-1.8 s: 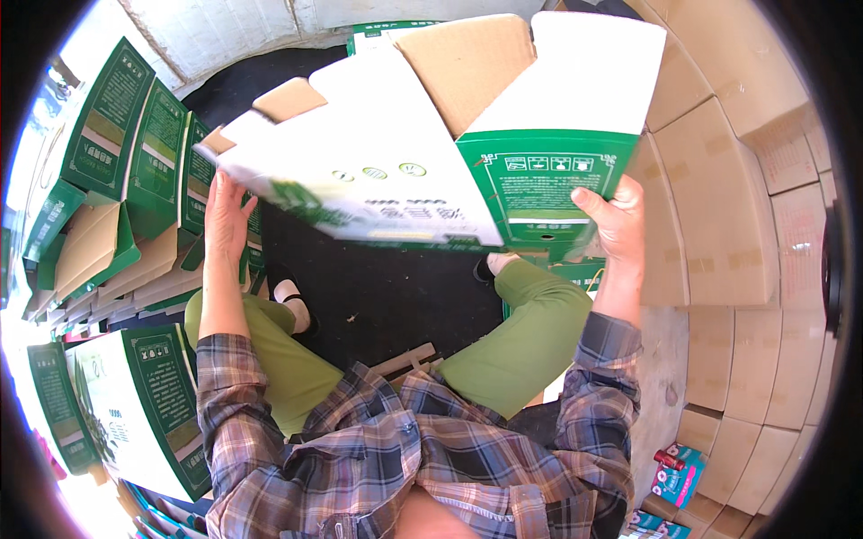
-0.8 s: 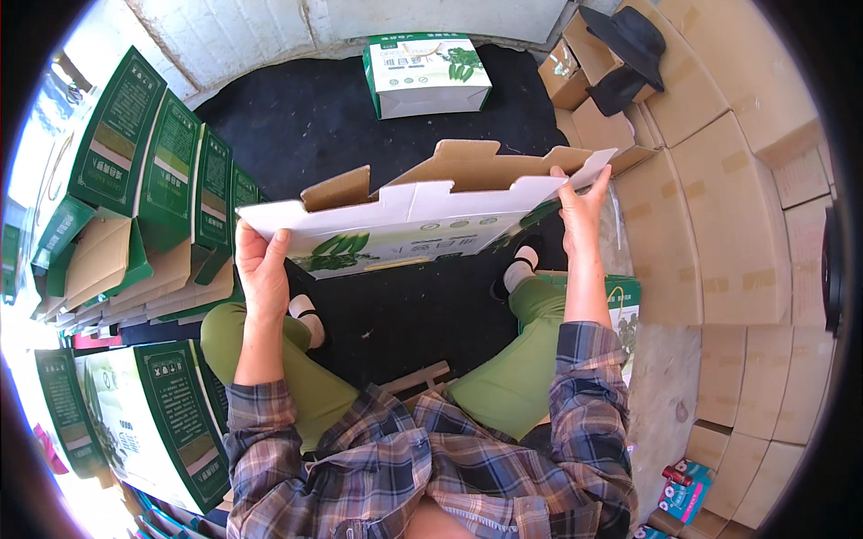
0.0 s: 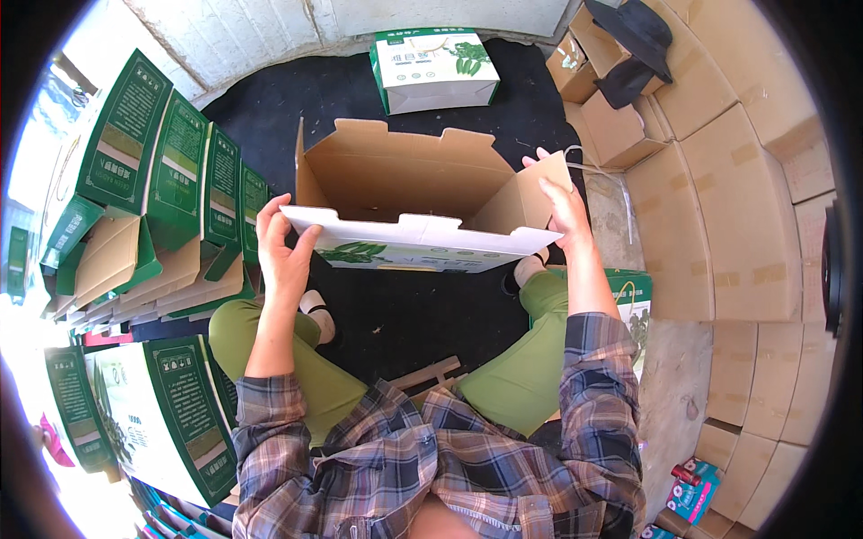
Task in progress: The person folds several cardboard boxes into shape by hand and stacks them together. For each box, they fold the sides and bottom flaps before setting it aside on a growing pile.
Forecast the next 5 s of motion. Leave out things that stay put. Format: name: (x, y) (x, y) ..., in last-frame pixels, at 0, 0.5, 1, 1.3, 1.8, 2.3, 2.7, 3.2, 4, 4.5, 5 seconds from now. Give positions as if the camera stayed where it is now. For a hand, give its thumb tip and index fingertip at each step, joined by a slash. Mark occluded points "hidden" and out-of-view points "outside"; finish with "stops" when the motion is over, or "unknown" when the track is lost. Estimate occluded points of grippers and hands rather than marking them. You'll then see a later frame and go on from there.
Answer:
green and white cardboard gift box: (425, 199) (417, 218) (408, 218) (402, 220) (405, 218) (414, 234) (414, 244) (416, 268) (416, 229) (420, 240) (419, 239)
left hand: (315, 224)/(303, 210) (359, 239)/(362, 190) (359, 233)/(345, 181) (359, 235)/(348, 180) (325, 232)/(330, 214) (345, 220)/(324, 186) (354, 234)/(340, 202) (306, 210)/(312, 219) (316, 236)/(329, 239) (337, 233)/(331, 220) (352, 262)/(343, 229)
right hand: (543, 173)/(540, 147) (525, 180)/(522, 156) (498, 193)/(505, 156) (491, 218)/(478, 189) (493, 213)/(482, 165) (490, 212)/(482, 193) (465, 226)/(479, 192) (511, 195)/(508, 204) (513, 218)/(507, 219) (513, 228)/(510, 218) (499, 215)/(497, 214)

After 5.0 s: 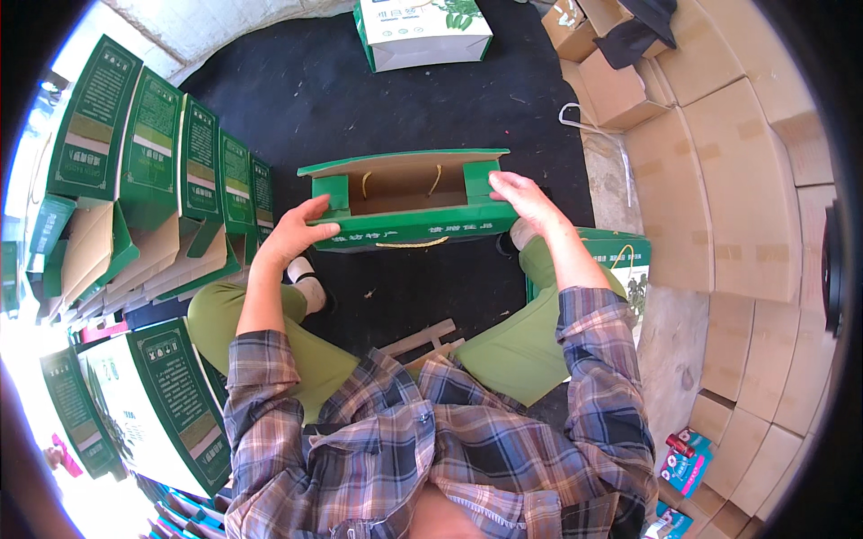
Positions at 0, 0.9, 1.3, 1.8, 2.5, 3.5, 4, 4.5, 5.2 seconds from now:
green and white cardboard gift box: (407, 199) (406, 200) (406, 197) (405, 199) (408, 204) (424, 227) (338, 138) (98, 378) (115, 408)
left hand: (337, 227)/(326, 192) (359, 244)/(357, 197) (360, 244)/(357, 198) (360, 247)/(359, 195) (367, 249)/(361, 194) (400, 258)/(374, 220) (287, 350)/(228, 282) (124, 518)/(110, 490) (128, 510)/(121, 487)
right hand: (492, 172)/(490, 171) (476, 233)/(470, 186) (477, 229)/(470, 190) (475, 231)/(466, 187) (471, 235)/(465, 185) (499, 173)/(495, 138) (557, 117)/(556, 104) (493, 117)/(490, 102) (477, 135)/(473, 118)

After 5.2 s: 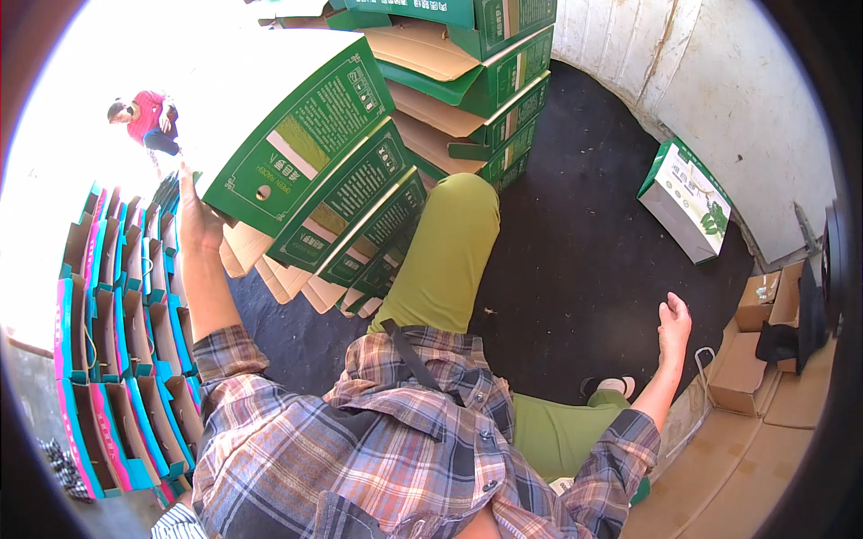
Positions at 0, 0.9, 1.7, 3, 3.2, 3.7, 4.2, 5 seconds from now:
green and white cardboard gift box: (276, 128) (267, 80) stops
stack of folded green gift boxes: (351, 229) (356, 229) (346, 247) (320, 169) (300, 172) (319, 158) stops
left hand: (188, 161)/(206, 150) (409, 289)/(404, 282) (400, 296)/(388, 279) (365, 238)/(358, 231) (350, 234)/(342, 230) (397, 276)/(398, 270) (425, 283)/(429, 278) (567, 246)/(590, 240)
right hand: (664, 301)/(670, 290) (653, 314)/(659, 302) (617, 297)/(622, 282) (629, 306)/(635, 304) (629, 300)/(633, 295) (610, 305)/(615, 298) (596, 286)/(603, 274) (670, 295)/(680, 282)

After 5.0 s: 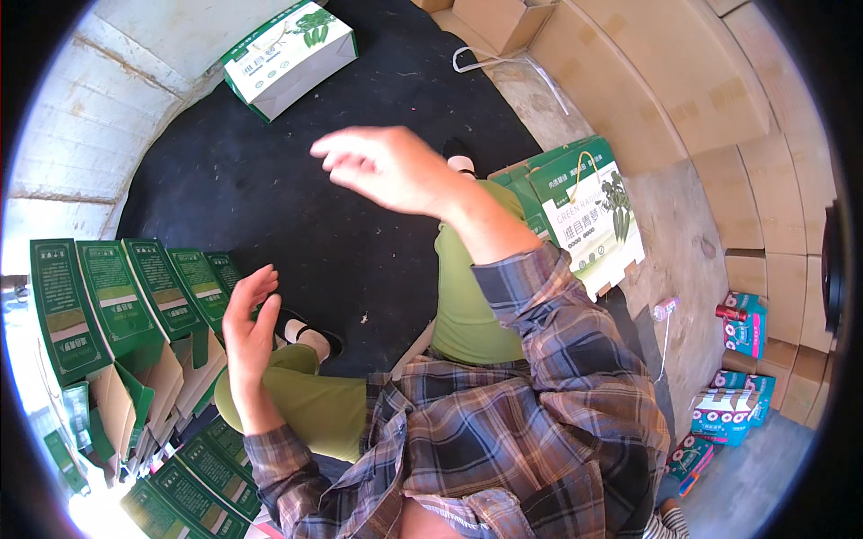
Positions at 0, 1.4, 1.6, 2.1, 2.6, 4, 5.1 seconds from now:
green and white cardboard gift box: (577, 218) (585, 225) (603, 208) (449, 37) (189, 146) (222, 240) (247, 237)
left hand: (273, 296)/(268, 264) (316, 287)/(306, 257) (315, 288)/(303, 257) (268, 276)/(252, 251) (151, 280)/(148, 274) (187, 280)/(182, 267) (238, 274)/(220, 238)
right hand: (335, 170)/(323, 147) (584, 232)/(568, 233) (611, 199)/(595, 199) (512, 83)/(507, 77) (405, 84)/(393, 72) (396, 110)/(393, 67) (387, 128)/(363, 88)

